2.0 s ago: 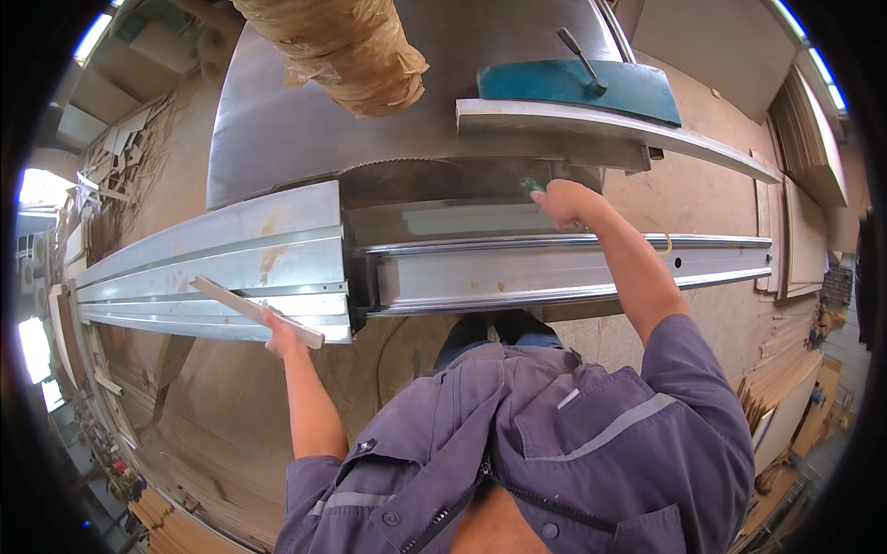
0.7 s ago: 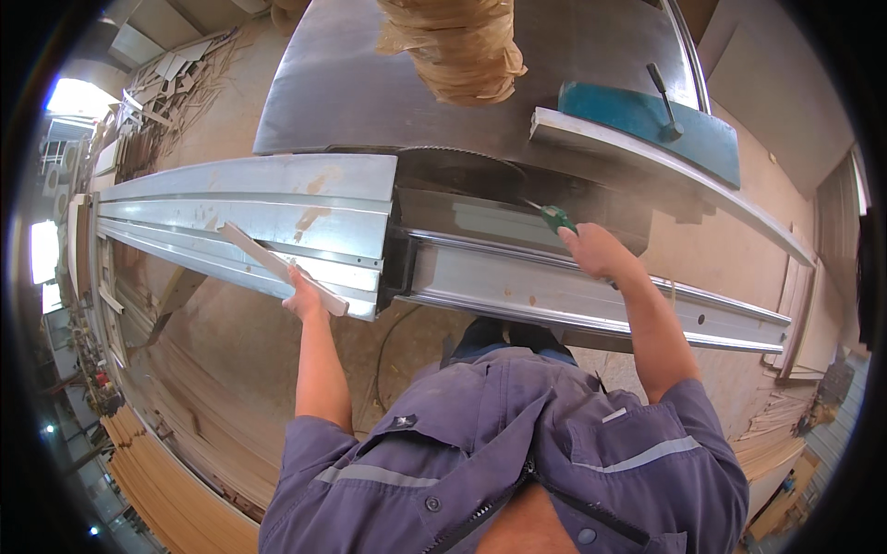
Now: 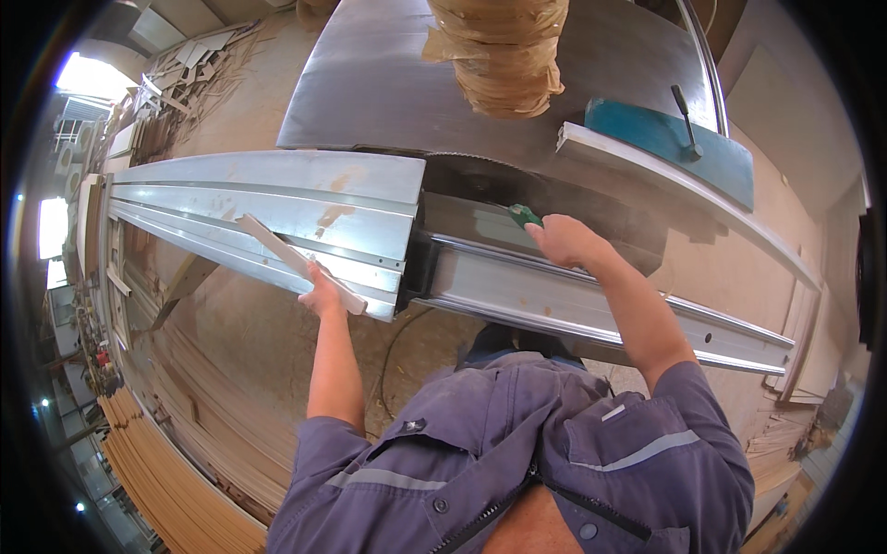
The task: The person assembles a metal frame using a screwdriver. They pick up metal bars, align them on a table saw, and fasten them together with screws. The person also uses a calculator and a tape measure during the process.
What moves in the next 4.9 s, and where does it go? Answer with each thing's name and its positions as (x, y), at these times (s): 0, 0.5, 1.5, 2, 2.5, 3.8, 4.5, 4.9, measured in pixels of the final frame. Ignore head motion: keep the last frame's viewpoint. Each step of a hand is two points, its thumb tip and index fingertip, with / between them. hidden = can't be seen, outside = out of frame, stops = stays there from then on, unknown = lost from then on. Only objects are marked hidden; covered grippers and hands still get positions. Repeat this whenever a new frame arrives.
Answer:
green air blow gun: (524, 216) (606, 226) (468, 164) (446, 147) (684, 253) (730, 256) (703, 260) (701, 271)
aluminium sliding saw table with crosscut frame: (263, 217) (263, 217) (263, 217) (263, 217) (263, 217) (249, 205) (264, 216) (270, 217)
left hand: (313, 261)/(305, 295) (315, 261)/(309, 295) (322, 256)/(313, 291) (324, 256)/(315, 289) (317, 255)/(308, 290) (315, 252)/(327, 261) (315, 259)/(330, 271) (317, 264)/(334, 273)
right hand: (530, 225)/(547, 238) (604, 236)/(621, 250) (475, 173)/(509, 190) (456, 160)/(495, 173) (678, 267)/(687, 291) (740, 267)/(743, 276) (709, 277)/(718, 278) (708, 287)/(718, 292)

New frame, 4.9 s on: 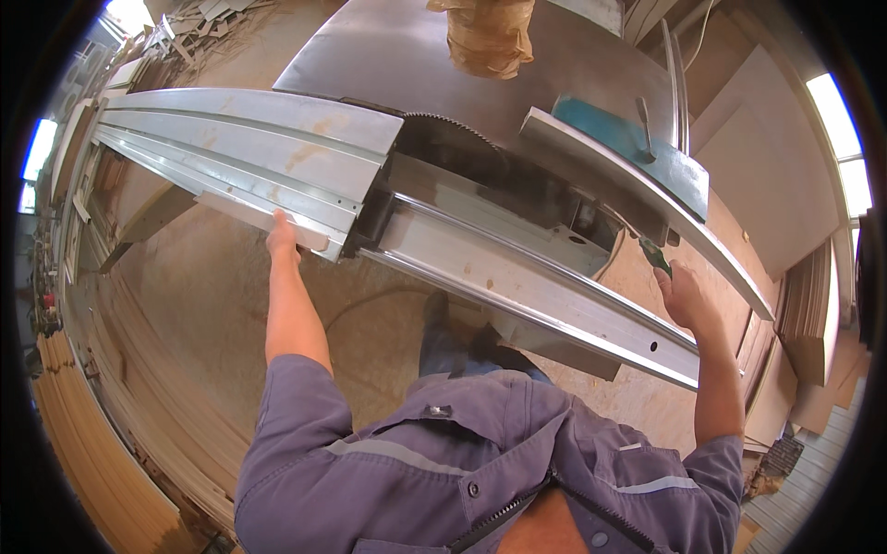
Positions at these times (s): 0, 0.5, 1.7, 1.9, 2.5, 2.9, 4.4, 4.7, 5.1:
green air blow gun: (653, 255) (625, 248) (786, 210) (794, 192) (809, 388) hidden (805, 358) (793, 360) (789, 357)
thin wooden strip: (263, 222) (267, 228) (312, 245) (335, 263) (450, 325) (527, 357) (672, 352) (708, 365) (738, 391)
aluminium sliding saw table with crosscut frame: (247, 152) (237, 146) (198, 135) (212, 139) (339, 178) (460, 222) (600, 335) (624, 346) (643, 345)
left hand: (277, 207)/(289, 226) (280, 213)/(296, 234) (343, 239)/(362, 280) (371, 255)/(384, 293) (500, 326)/(494, 344) (583, 357)/(558, 372) (712, 373)/(703, 380) (733, 404)/(728, 407) (728, 396)/(738, 361)
right hand: (660, 269)/(670, 279) (641, 258)/(655, 262) (794, 233)/(795, 264) (798, 225)/(802, 253) (811, 409)/(812, 412) unknown

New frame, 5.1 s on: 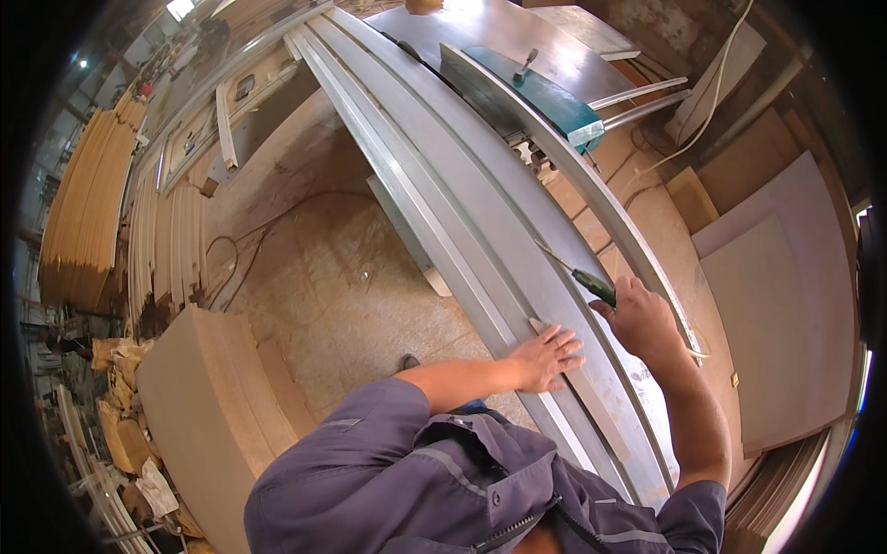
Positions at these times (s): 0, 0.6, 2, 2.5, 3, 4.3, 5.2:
green air blow gun: (593, 285) (548, 304) (458, 157) (393, 76) (469, 109) (694, 272) (699, 508)
thin wooden strip: (582, 388) (616, 455) hidden hidden hidden hidden (722, 481)
aluminium sliding saw table with crosscut frame: (464, 201) (480, 219) (439, 144) (438, 148) (464, 178) (495, 244) (530, 344)
left hand: (569, 383)/(588, 354) (602, 473)/(629, 451) (287, 272)/(273, 277) (287, 301)/(263, 308) (294, 333)/(271, 341) (268, 291)/(248, 290) (327, 233)/(308, 221)
right hand: (594, 304)/(624, 294) (551, 319)/(580, 320) (459, 163)/(483, 166) (394, 80)/(413, 85) (465, 111)/(487, 116) (660, 282)/(663, 306) (690, 511)/(682, 533)

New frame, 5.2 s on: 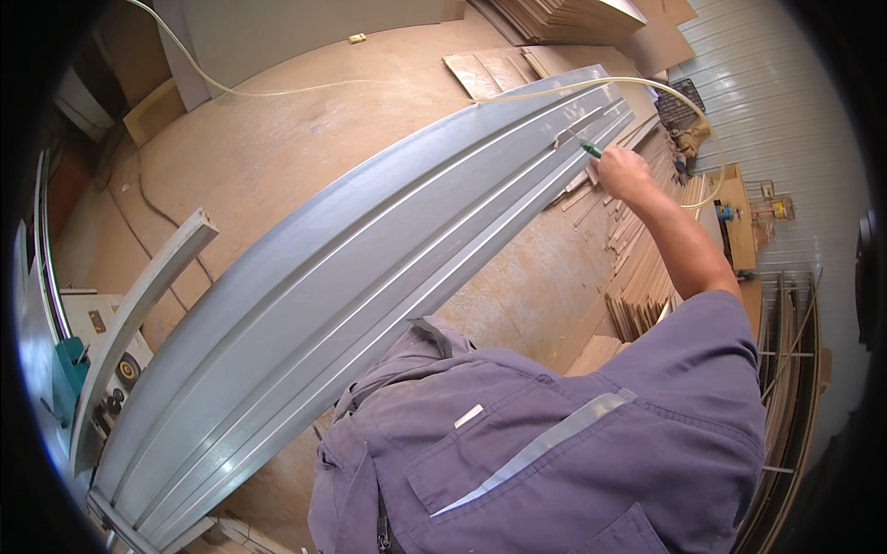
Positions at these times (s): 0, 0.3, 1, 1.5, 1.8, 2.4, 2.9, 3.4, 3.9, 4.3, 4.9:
green air blow gun: (592, 150) (586, 144) (162, 414) (211, 516) (233, 538) outside outside outside outside outside outside
aluminium sliding saw table with crosscut frame: (367, 270) (365, 260) (230, 373) (171, 438) (166, 466) (168, 508) (183, 539) (174, 530) (175, 515) (181, 517) (184, 528)
left hand: (317, 493)/(312, 511) (319, 492)/(315, 510) (395, 512)/(406, 521) (394, 494)/(406, 502) (393, 497)/(406, 506) (386, 502)/(398, 508) stops
right hand: (594, 161)/(609, 166) (583, 155)/(600, 158) (172, 417)/(171, 388) (222, 519)/(211, 498) (231, 541)/(219, 522) outside outside outside outside/(219, 546) outside outside

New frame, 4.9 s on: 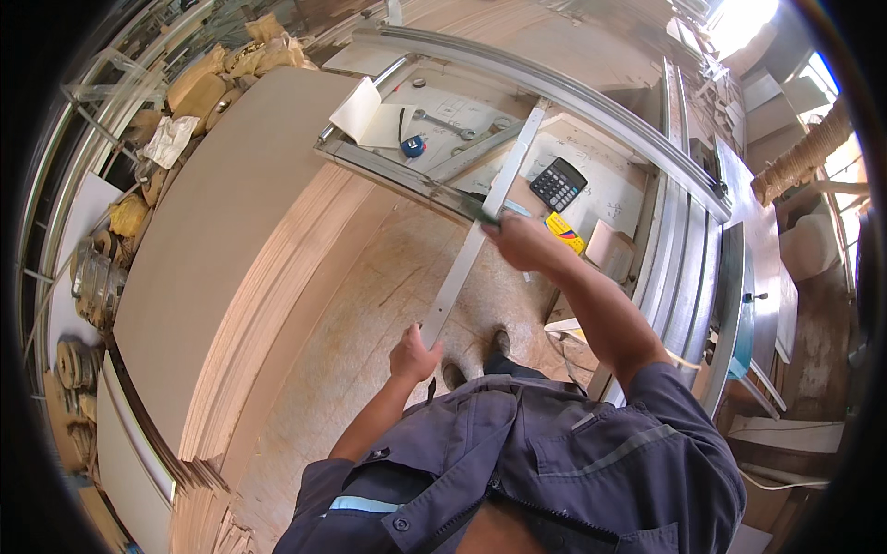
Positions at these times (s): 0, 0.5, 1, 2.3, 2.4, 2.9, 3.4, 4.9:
green air blow gun: (480, 212) (656, 269) (689, 249) (749, 221) (744, 206) (732, 184) (731, 180) (771, 271)
aluminium sliding saw table with crosscut frame: (679, 298) (660, 365) (649, 360) (661, 335) (663, 338) (659, 307) (649, 304) (641, 327)
left hand: (439, 343)/(418, 328) (434, 344)/(413, 330) (428, 341)/(407, 329) (509, 160)/(495, 133) (509, 157)/(494, 134) (500, 156)/(485, 138) (492, 157)/(480, 138) (496, 151)/(481, 134)
right hand: (490, 224)/(508, 229) (651, 277)/(657, 293) (679, 255)/(679, 274) (746, 222)/(747, 244) (742, 207)/(743, 228) (731, 186)/(733, 201) (727, 182)/(728, 195) (768, 270)/(766, 287)

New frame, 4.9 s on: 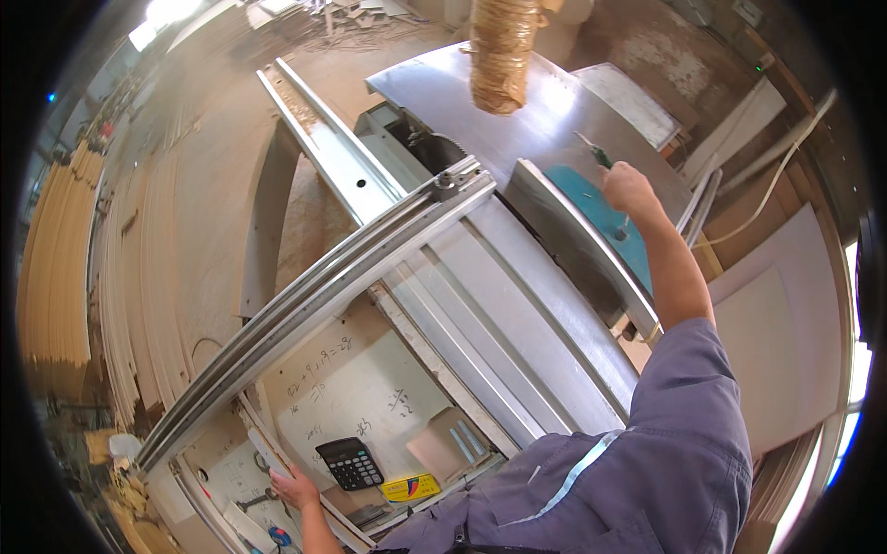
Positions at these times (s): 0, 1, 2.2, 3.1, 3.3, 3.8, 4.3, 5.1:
green air blow gun: (601, 158) (612, 241) (360, 156) (354, 178) (431, 173) (460, 136) (454, 139) (416, 117)
aluminium sliding saw table with crosscut frame: (541, 360) (553, 372) (521, 370) (494, 394) (518, 365) (519, 353) (494, 373) (469, 370)
left hand: (290, 466)/(267, 469) (290, 460)/(269, 463) (302, 465)/(279, 468) (305, 464)/(282, 464) (301, 467)/(279, 467) (287, 475)/(267, 477) (282, 483)/(262, 486) (280, 486)/(263, 491)
right hand: (600, 167)/(615, 181) (615, 250)/(627, 258) (355, 168)/(385, 164) (352, 195)/(385, 192) (428, 183)/(467, 197) (466, 149)/(485, 156) (462, 150)/(474, 155) (442, 139)/(433, 136)

